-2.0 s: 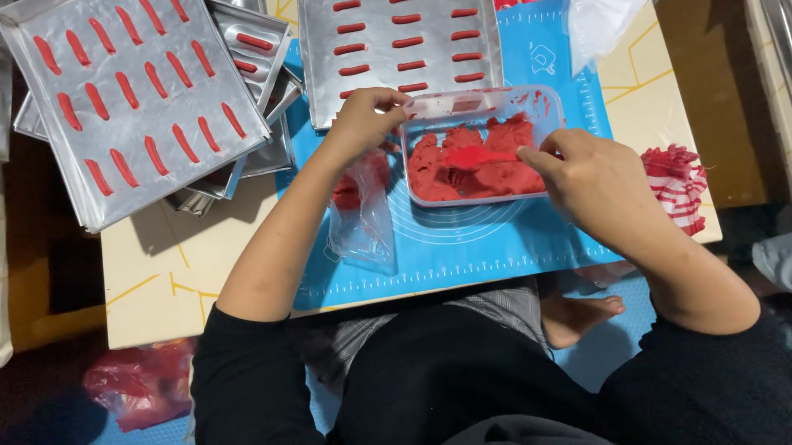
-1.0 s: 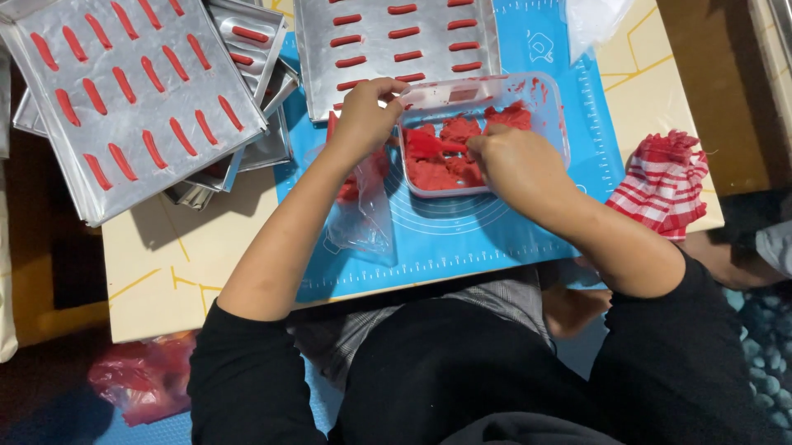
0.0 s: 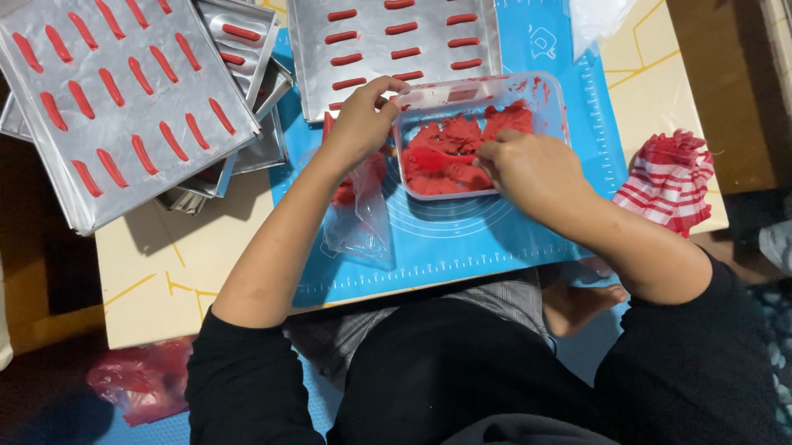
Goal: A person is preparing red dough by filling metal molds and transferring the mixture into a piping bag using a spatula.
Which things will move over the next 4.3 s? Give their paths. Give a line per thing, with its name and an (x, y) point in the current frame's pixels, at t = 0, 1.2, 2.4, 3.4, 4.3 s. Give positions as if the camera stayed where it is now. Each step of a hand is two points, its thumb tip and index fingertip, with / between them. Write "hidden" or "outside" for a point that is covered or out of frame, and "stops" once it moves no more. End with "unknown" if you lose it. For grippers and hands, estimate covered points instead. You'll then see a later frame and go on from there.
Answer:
red spatula: (445, 159) (439, 155) (495, 123) (497, 127) (457, 116)
left hand: (399, 104)/(409, 90) (396, 101)/(405, 91) (398, 104)/(407, 93) (396, 105)/(405, 91) (420, 181)/(392, 130)
right hand: (488, 166)/(489, 161) (482, 164)/(486, 163) (550, 139)/(551, 131) (542, 139)/(536, 130) (504, 112)/(497, 117)

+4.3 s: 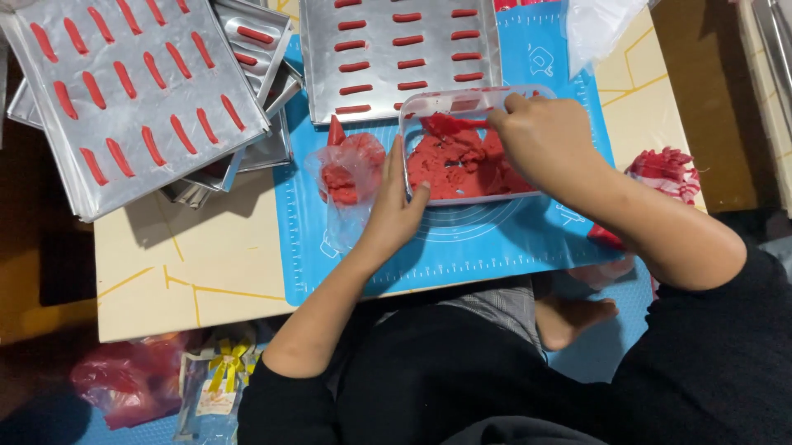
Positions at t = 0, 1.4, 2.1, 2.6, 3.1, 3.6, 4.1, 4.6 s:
red spatula: (463, 124) (460, 162) (456, 169) (464, 173) (465, 171) (460, 160) (463, 154) (466, 151)
left hand: (426, 185)/(400, 134) (457, 186)/(395, 127) (413, 131)/(381, 105) (412, 131)/(390, 104) (413, 132)/(393, 105) stops
right hand: (508, 121)/(502, 126) (481, 160)/(474, 159) (478, 174)/(470, 170) (482, 172)/(474, 174) (478, 168)/(472, 171) (472, 159)/(465, 157) (478, 153)/(472, 150) (485, 152)/(478, 148)

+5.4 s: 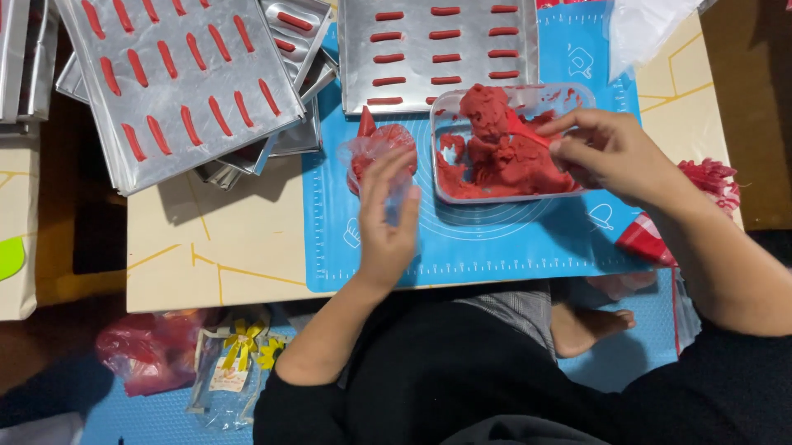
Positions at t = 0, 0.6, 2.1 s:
red spatula: (525, 131) (392, 188) (386, 168)
clear piping bag with red dough: (374, 163) (379, 182) (371, 182)
left hand: (418, 189)/(411, 152) (343, 197)/(341, 202) (350, 192)/(351, 190)
right hand: (554, 151)/(539, 140) (443, 211)/(414, 190) (430, 189)/(430, 172)

